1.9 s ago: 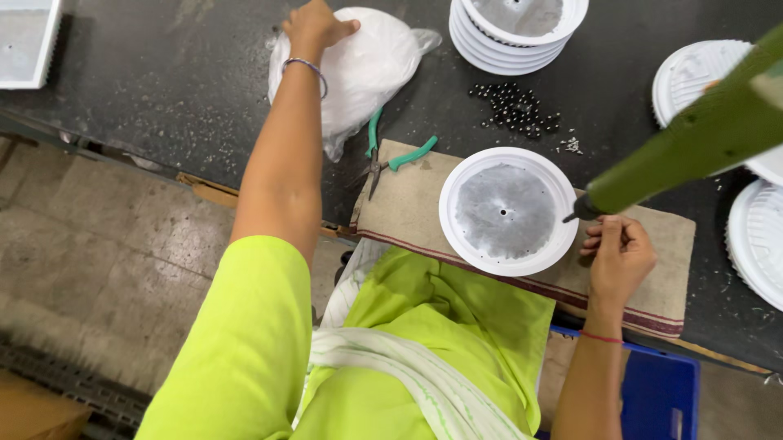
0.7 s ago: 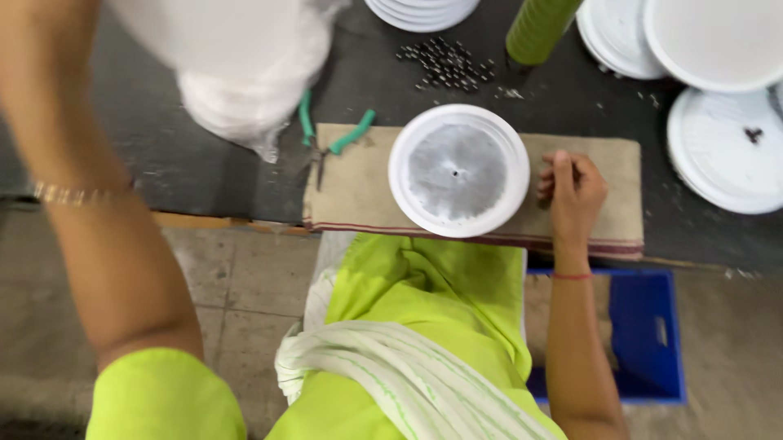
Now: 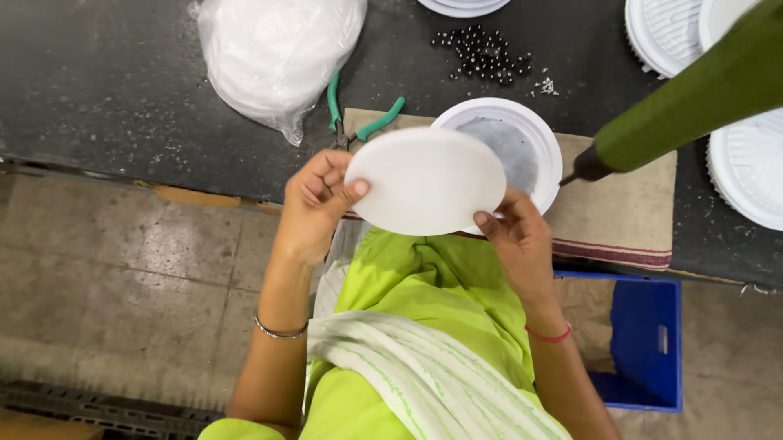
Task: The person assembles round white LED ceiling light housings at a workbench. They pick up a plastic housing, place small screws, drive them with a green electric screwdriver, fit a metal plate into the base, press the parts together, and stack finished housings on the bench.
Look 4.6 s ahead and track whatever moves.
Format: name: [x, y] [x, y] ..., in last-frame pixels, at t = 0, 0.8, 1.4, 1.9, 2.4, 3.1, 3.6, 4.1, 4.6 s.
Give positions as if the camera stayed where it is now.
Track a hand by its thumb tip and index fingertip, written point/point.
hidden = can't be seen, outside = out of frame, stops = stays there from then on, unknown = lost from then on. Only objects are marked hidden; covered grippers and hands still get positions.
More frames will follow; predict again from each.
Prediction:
translucent white diffuser disc: [425, 181] [433, 215] [461, 211] [485, 196] [491, 169] [492, 164] [486, 172] [415, 197] hidden
round white light housing: [504, 154] [504, 154] [504, 154] [504, 154] [504, 154] [514, 158] [501, 169] [436, 172] [525, 171]
left hand: [364, 184]/[361, 168] [384, 215]/[386, 197] [398, 208]/[408, 177] [421, 187]/[420, 166] [439, 167]/[435, 136] [440, 170]/[441, 138] [456, 147]/[431, 130] [393, 203]/[375, 142] [441, 219]/[461, 190]
right hand: [478, 215]/[484, 197] [479, 244]/[504, 187] [518, 247]/[523, 225] [554, 209]/[560, 196] [549, 190]/[558, 173] [543, 193]/[552, 172] [534, 210]/[547, 181] [479, 232]/[513, 184] [500, 231]/[509, 196]

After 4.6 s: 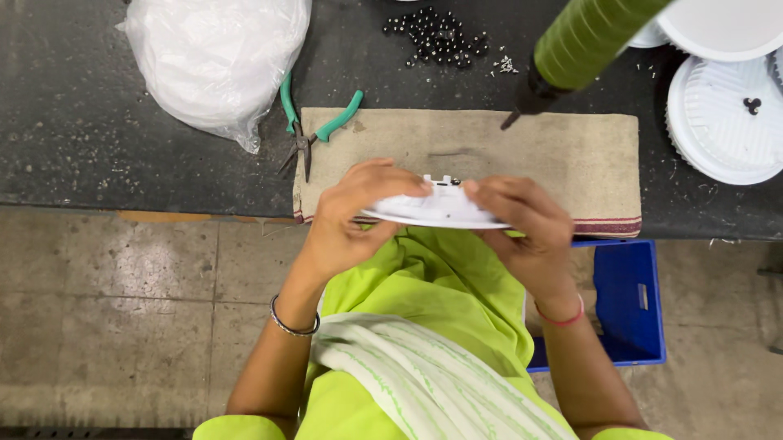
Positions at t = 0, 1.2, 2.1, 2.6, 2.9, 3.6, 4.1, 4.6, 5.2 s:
translucent white diffuser disc: hidden hidden hidden [412, 150] [432, 166] hidden hidden hidden hidden
round white light housing: [438, 208] [493, 211] hidden [443, 207] [509, 235] hidden hidden hidden hidden
small silver screw: hidden hidden hidden hidden hidden hidden [547, 188] [475, 230] hidden
left hand: [407, 219]/[422, 188] [418, 230]/[446, 212] [416, 236]/[443, 217] [387, 138]/[372, 107] [405, 157]/[397, 122] [447, 227]/[488, 208] [438, 232]/[466, 197] [441, 238]/[464, 194] [442, 220]/[451, 189]
right hand: [469, 223]/[472, 188] [462, 230]/[467, 195] [474, 242]/[508, 199] [434, 187]/[490, 131] [478, 169]/[492, 141] [517, 74]/[521, 70] [556, 192]/[557, 176] [497, 236]/[482, 223] [619, 37]/outside

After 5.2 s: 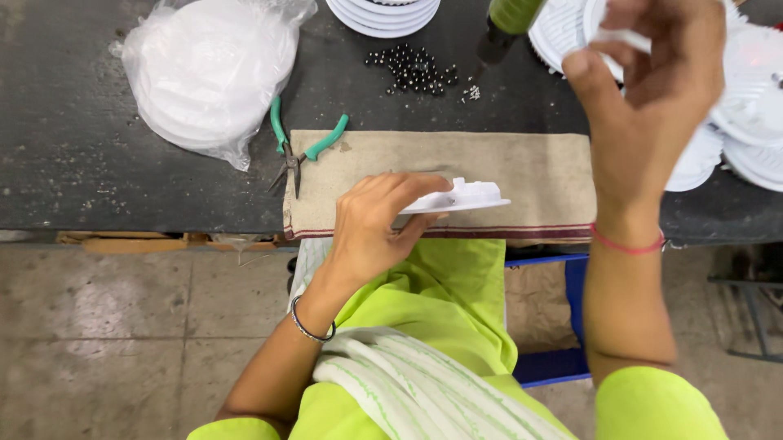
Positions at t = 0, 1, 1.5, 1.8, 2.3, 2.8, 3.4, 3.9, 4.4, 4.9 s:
round white light housing: [455, 197] [430, 186] [427, 180] [433, 175] [451, 205] [434, 173] [444, 222] [439, 222] [448, 213] [447, 209]
green electric screwdriver: [510, 18] [577, 124] [575, 113] [579, 68] [627, 63] hidden hidden [568, 82] stops
left hand: [432, 215]/[440, 184] [419, 204]/[430, 174] [427, 195]/[426, 154] [431, 191]/[420, 131] [433, 219]/[431, 185] [388, 192]/[359, 154] [404, 237]/[427, 223] [398, 239]/[419, 225] [407, 227]/[427, 210] [411, 226]/[426, 206]
right hand: [563, 55]/[614, 5] [582, 83]/[567, 125] [561, 83]/[555, 122] [539, 68]/[539, 107] [583, 95]/[588, 56] [454, 217]/[468, 181] [476, 247]/[475, 197] [529, 143]/[586, 60] [489, 85]/[490, 81] [467, 97]/[469, 92]

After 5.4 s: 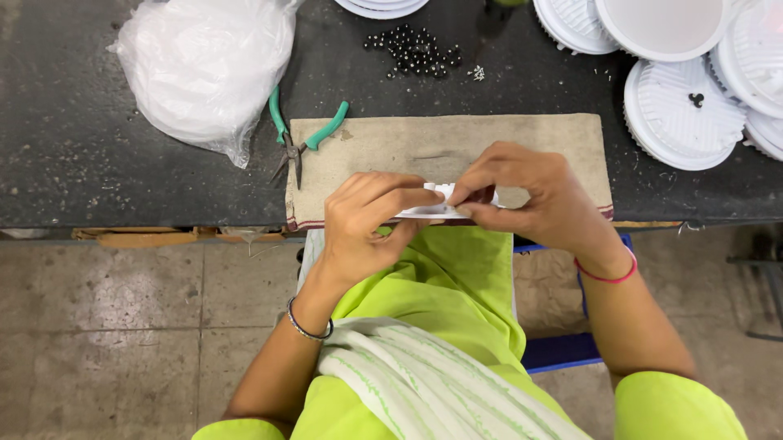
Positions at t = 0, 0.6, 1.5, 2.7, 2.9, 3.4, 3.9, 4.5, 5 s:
translucent white diffuser disc: hidden hidden hidden hidden hidden [422, 204] [435, 187] hidden hidden
round white light housing: [437, 203] [429, 224] [430, 204] [400, 176] [425, 206] [426, 206] [460, 189] [571, 169] outside
green electric screwdriver: [574, 54] [574, 54] [631, 164] [612, 93] [659, 114] [546, 39] [580, 25] [632, 5] [632, 5]
left hand: [413, 221]/[432, 197] [417, 230]/[431, 205] [419, 212]/[432, 188] [427, 195]/[413, 139] [421, 212]/[430, 169] [397, 202]/[386, 167] [399, 171]/[376, 138] [502, 237]/[543, 220] [409, 224]/[414, 182]
right hand: [472, 212]/[461, 196] [468, 222]/[453, 209] [623, 136]/[611, 135] [582, 66]/[585, 96] [627, 65]/[622, 91] [556, 36]/[563, 3] [494, 186]/[499, 162] [609, 183]/[582, 172] outside

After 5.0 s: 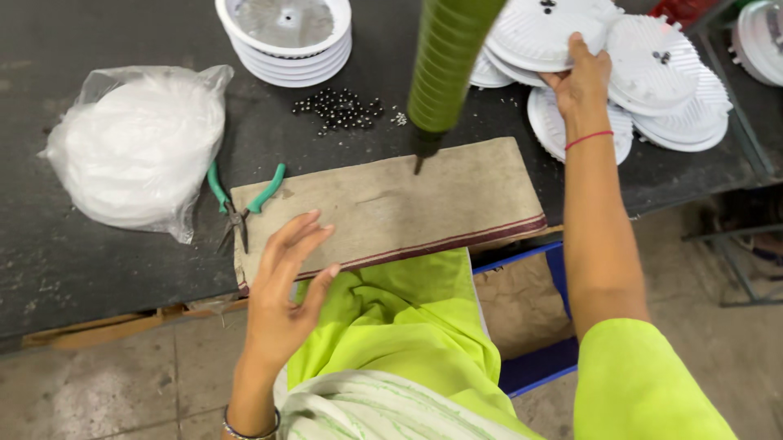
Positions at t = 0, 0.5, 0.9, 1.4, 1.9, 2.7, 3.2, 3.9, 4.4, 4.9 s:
round white light housing: [551, 27] [539, 50] [528, 68] stops
round white light housing: [284, 18] [284, 18] [284, 18] [284, 18] [274, 13] [282, 229] [358, 222] [368, 210] [368, 203] [368, 203]
left hand: [335, 270]/[327, 231] [300, 256]/[293, 223] [285, 240]/[277, 210] [283, 94]/[222, 37] [285, 46]/[253, 34] [194, 258]/[254, 269] [289, 224]/[293, 230] [358, 268]/[304, 207] [326, 309]/[318, 308] [321, 242]/[311, 227]
right hand: [577, 30]/[578, 28] [568, 37]/[583, 56] [540, 80]/[549, 74] [419, 158]/[414, 161] [420, 161]/[415, 163] [346, 215]/[333, 186] [412, 216]/[401, 215] [395, 237]/[411, 185] [456, 184]/[459, 176] [417, 289]/[419, 256]

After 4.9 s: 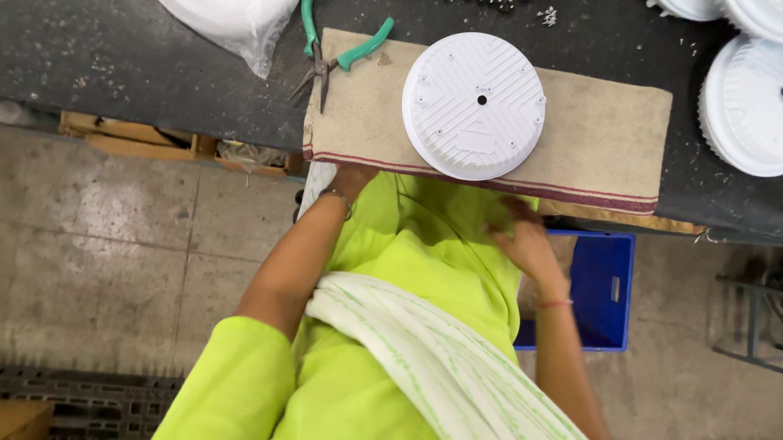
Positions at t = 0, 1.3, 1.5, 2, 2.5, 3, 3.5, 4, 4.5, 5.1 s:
left hand: [392, 135]/[385, 114] [388, 137]/[378, 113] [389, 135]/[382, 115] [411, 145]/[398, 118] [418, 136]/[405, 114] [414, 142]/[404, 122] [419, 123]/[413, 106] [424, 137]/[420, 124] [430, 164]/[431, 154] [428, 188]/[428, 185]
right hand: [484, 225]/[500, 191] [588, 150]/[598, 149] [583, 146]/[586, 154] [595, 149]/[607, 151] [609, 140]/[612, 153] [604, 137]/[606, 151] [595, 130]/[599, 144] [585, 122]/[589, 140] [582, 119]/[583, 137] [615, 96]/[581, 133]

